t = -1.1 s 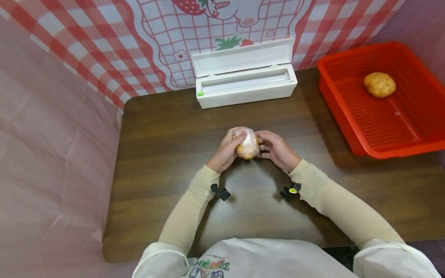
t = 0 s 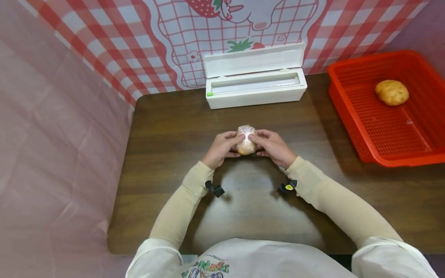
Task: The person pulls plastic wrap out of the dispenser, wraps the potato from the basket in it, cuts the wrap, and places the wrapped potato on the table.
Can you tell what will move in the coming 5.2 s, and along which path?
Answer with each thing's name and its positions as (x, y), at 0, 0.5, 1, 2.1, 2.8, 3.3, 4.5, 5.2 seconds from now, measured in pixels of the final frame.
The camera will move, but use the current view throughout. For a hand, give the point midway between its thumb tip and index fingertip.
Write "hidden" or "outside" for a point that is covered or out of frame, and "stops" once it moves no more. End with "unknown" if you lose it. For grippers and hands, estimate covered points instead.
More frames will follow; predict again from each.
small potato in plastic wrap: (246, 140) (231, 135) (212, 131) (193, 118) (186, 111) (194, 107) (196, 106) (193, 105)
left hand: (248, 135) (231, 131) (212, 127) (193, 114) (187, 106) (194, 101) (194, 90) (237, 91)
right hand: (254, 135) (267, 130) (275, 130) (285, 130) (284, 132) (283, 132) (294, 97) (286, 88)

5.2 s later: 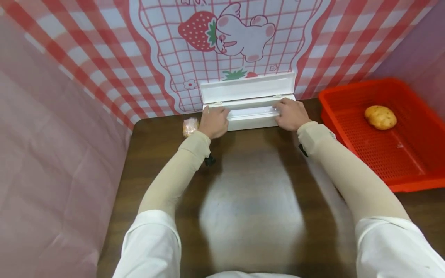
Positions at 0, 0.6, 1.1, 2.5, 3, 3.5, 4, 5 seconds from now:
clear plastic wrap sheet: hidden (252, 112) (253, 112) (252, 109) (251, 107) (251, 105) (251, 102) (251, 97)
left hand: (232, 113) (232, 111) (230, 115) (219, 111) (220, 107) (220, 103) (219, 100) (217, 92)
right hand: (279, 111) (280, 107) (281, 107) (288, 100) (291, 97) (292, 94) (293, 90) (295, 85)

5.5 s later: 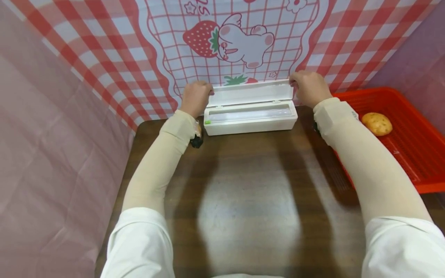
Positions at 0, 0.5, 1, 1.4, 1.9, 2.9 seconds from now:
clear plastic wrap sheet: (251, 100) (251, 97) (250, 95) (250, 93) (251, 91) (251, 82)
left hand: (217, 93) (216, 89) (215, 85) (214, 81) (213, 76) (208, 62)
right hand: (295, 86) (297, 80) (298, 75) (300, 70) (302, 64) (307, 47)

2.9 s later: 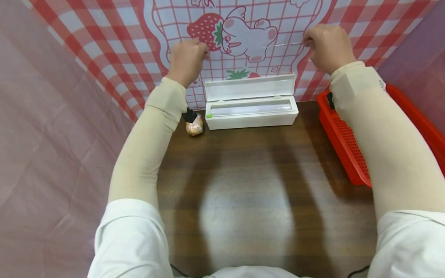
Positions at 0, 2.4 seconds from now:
clear plastic wrap sheet: (254, 76) (256, 58)
left hand: (212, 56) (206, 14)

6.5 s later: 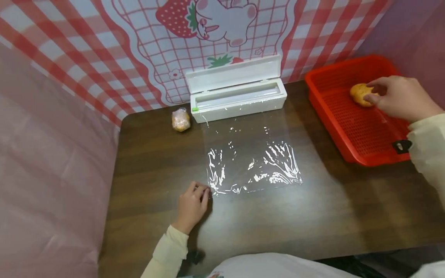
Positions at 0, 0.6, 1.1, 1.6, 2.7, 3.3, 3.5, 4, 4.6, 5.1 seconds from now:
large yellow potato: (364, 94) (364, 94) (362, 95) hidden (355, 81) (330, 89) (321, 94) (307, 103) (296, 113) (280, 125)

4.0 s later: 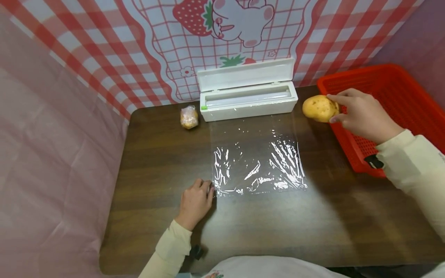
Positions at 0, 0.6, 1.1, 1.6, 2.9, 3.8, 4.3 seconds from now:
large yellow potato: (321, 108) (308, 118) (291, 128) (277, 138) (262, 158) (255, 165) (256, 165)
left hand: (216, 185) (216, 185) (217, 185) (216, 185) (218, 184) (253, 190) (254, 190)
right hand: (333, 108) (318, 119) (302, 128) (287, 137) (270, 158) (263, 164) (263, 165)

